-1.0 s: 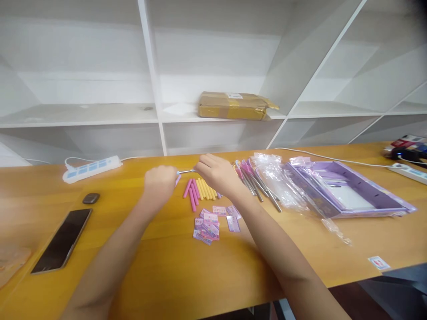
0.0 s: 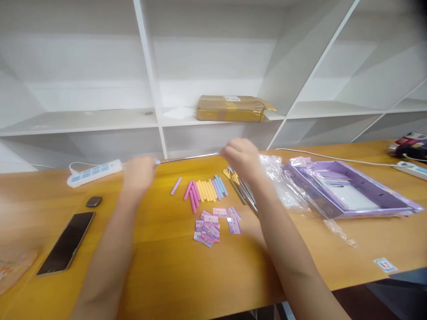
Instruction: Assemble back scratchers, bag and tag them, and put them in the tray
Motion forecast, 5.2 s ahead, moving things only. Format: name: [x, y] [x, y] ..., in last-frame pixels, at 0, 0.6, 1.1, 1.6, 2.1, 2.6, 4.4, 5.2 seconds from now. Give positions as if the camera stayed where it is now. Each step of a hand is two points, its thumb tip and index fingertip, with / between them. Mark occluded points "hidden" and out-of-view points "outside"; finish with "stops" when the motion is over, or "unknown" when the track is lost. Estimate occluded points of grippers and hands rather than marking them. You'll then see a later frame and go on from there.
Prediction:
blue telescopic back scratcher: [189, 157] [193, 148] [191, 148] [193, 148] [193, 148] [189, 172] [190, 176] [205, 177]
left hand: [146, 168]/[149, 172] [107, 161]/[112, 166] [107, 162]/[110, 167] [112, 161]/[115, 166] [113, 162]/[116, 166] [179, 177]/[176, 180] [186, 178]/[183, 178] [212, 193]/[212, 192]
right hand: [226, 149]/[226, 156] [270, 140]/[274, 142] [271, 139]/[272, 141] [274, 139]/[275, 141] [273, 140]/[273, 142] [201, 163]/[201, 169] [296, 164]/[300, 169] [224, 147]/[225, 150]

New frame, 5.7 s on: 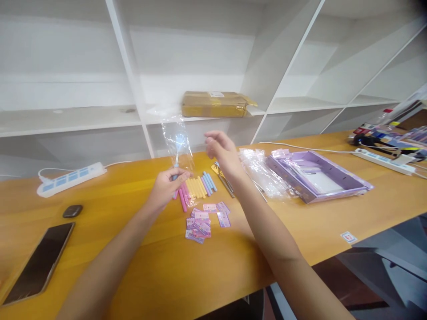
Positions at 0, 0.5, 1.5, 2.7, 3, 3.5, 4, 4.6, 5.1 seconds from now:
blue telescopic back scratcher: [177, 162] [205, 151] [178, 236] [180, 235] [176, 228] [170, 226] [158, 220] stops
clear plastic bag: [177, 144] [169, 142] [130, 209] [139, 200] [132, 198] [131, 206] [132, 206] [157, 209] [157, 214]
left hand: [189, 173]/[191, 177] [186, 172]/[184, 175] [145, 211]/[145, 217] [168, 228]/[167, 225] [162, 221]/[159, 217] [167, 226]/[165, 225] [158, 219]/[157, 216] [179, 238]/[178, 235] [174, 231]/[173, 228]
right hand: [206, 138]/[203, 138] [206, 146]/[204, 151] [180, 238]/[185, 250] [182, 238]/[192, 247] [182, 235]/[192, 243] [183, 235]/[193, 246] [183, 237]/[193, 246] [181, 257]/[184, 237] [186, 249]/[183, 250]

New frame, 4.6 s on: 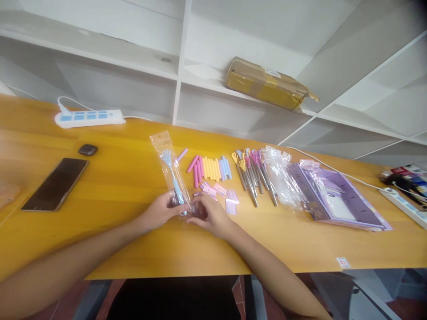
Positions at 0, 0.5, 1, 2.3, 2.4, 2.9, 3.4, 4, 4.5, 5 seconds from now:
blue telescopic back scratcher: [175, 182] [172, 181] [175, 184] [183, 187] [183, 186] [184, 188] [184, 189] [185, 190] [183, 186] [186, 185]
clear plastic bag: [172, 173] [171, 178] [172, 179] [180, 179] [180, 178] [181, 179] [181, 181] [182, 181] [180, 177] [184, 174]
left hand: [189, 206]/[186, 204] [186, 199]/[182, 196] [185, 197]/[184, 193] [190, 218]/[192, 203] [190, 217]/[191, 205] [190, 220]/[196, 202] [191, 218]/[193, 208] [190, 218]/[190, 212] [188, 215]/[189, 207] [188, 212]/[191, 202]
right hand: [186, 223]/[192, 208] [193, 218]/[189, 218] [193, 221]/[192, 219] [194, 210]/[194, 199] [193, 212]/[195, 197] [189, 218]/[191, 220] [190, 218]/[190, 225] [192, 216]/[198, 228] [197, 207]/[204, 219] [199, 205]/[207, 218]

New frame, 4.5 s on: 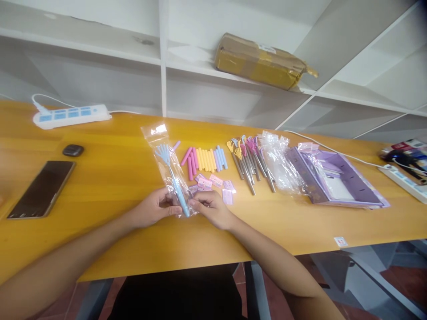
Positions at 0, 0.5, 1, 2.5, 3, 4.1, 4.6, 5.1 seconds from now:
blue telescopic back scratcher: [174, 181] [177, 180] [191, 209] [181, 261] [183, 263] stops
clear plastic bag: [170, 172] [174, 169] [192, 200] [181, 249] [184, 251] stops
pink label card: hidden hidden hidden [205, 178] [191, 187] [192, 188] [189, 190] [187, 195]
left hand: [181, 210]/[183, 202] [180, 207]/[184, 196] [187, 239]/[192, 235] [174, 190]/[174, 196] [173, 190]/[185, 191] [167, 187]/[182, 186] stops
right hand: [189, 202]/[198, 213] [191, 199]/[201, 212] [195, 193]/[193, 195] [208, 180]/[212, 183] [198, 190]/[194, 189] [197, 193]/[199, 190] [197, 194]/[192, 187] [197, 195]/[190, 189]

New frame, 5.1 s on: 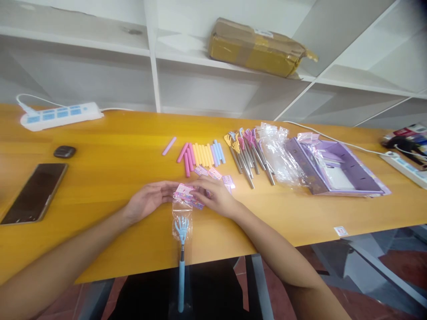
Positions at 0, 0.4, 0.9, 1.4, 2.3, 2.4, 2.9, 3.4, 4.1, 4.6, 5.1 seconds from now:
pink label card: [183, 193] [183, 202] [183, 202] [185, 204] [181, 205] [181, 205] [180, 209] [179, 206] [181, 208] [182, 211] [184, 212]
left hand: [163, 187]/[180, 185] [163, 187]/[180, 185] [163, 187]/[181, 186] [167, 191]/[183, 188] [180, 218]/[186, 202] [179, 219]/[186, 205] [181, 210]/[184, 208] [182, 209]/[180, 206] [182, 211]/[181, 209] [181, 216]/[182, 211] [182, 216]/[183, 211]
right hand: [194, 192]/[186, 187] [192, 198]/[183, 196] [192, 199]/[185, 195] [190, 193]/[190, 191] [191, 203]/[188, 205] [191, 205]/[188, 206] [191, 209]/[186, 211] [182, 208]/[197, 205] [184, 212]/[195, 214] [188, 217]/[198, 216] [193, 218]/[198, 216]

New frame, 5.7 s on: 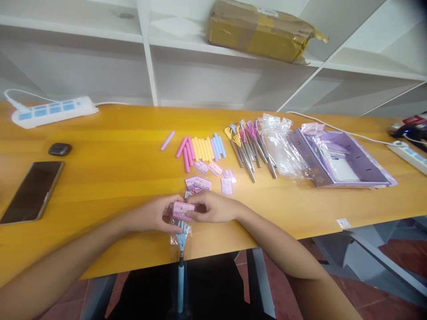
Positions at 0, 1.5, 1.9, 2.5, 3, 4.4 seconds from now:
blue telescopic back scratcher: [181, 262] [338, 155] [333, 154] stops
clear plastic bag: [181, 253] [331, 149] stops
pink label card: [183, 211] [319, 126] stops
left hand: [182, 234]/[184, 214] [173, 191]/[177, 187] [173, 191]/[178, 189] [174, 192]/[178, 191] [172, 192]/[177, 192] [167, 139]/[170, 133]
right hand: [189, 219]/[194, 218] [323, 152]/[329, 149] unknown

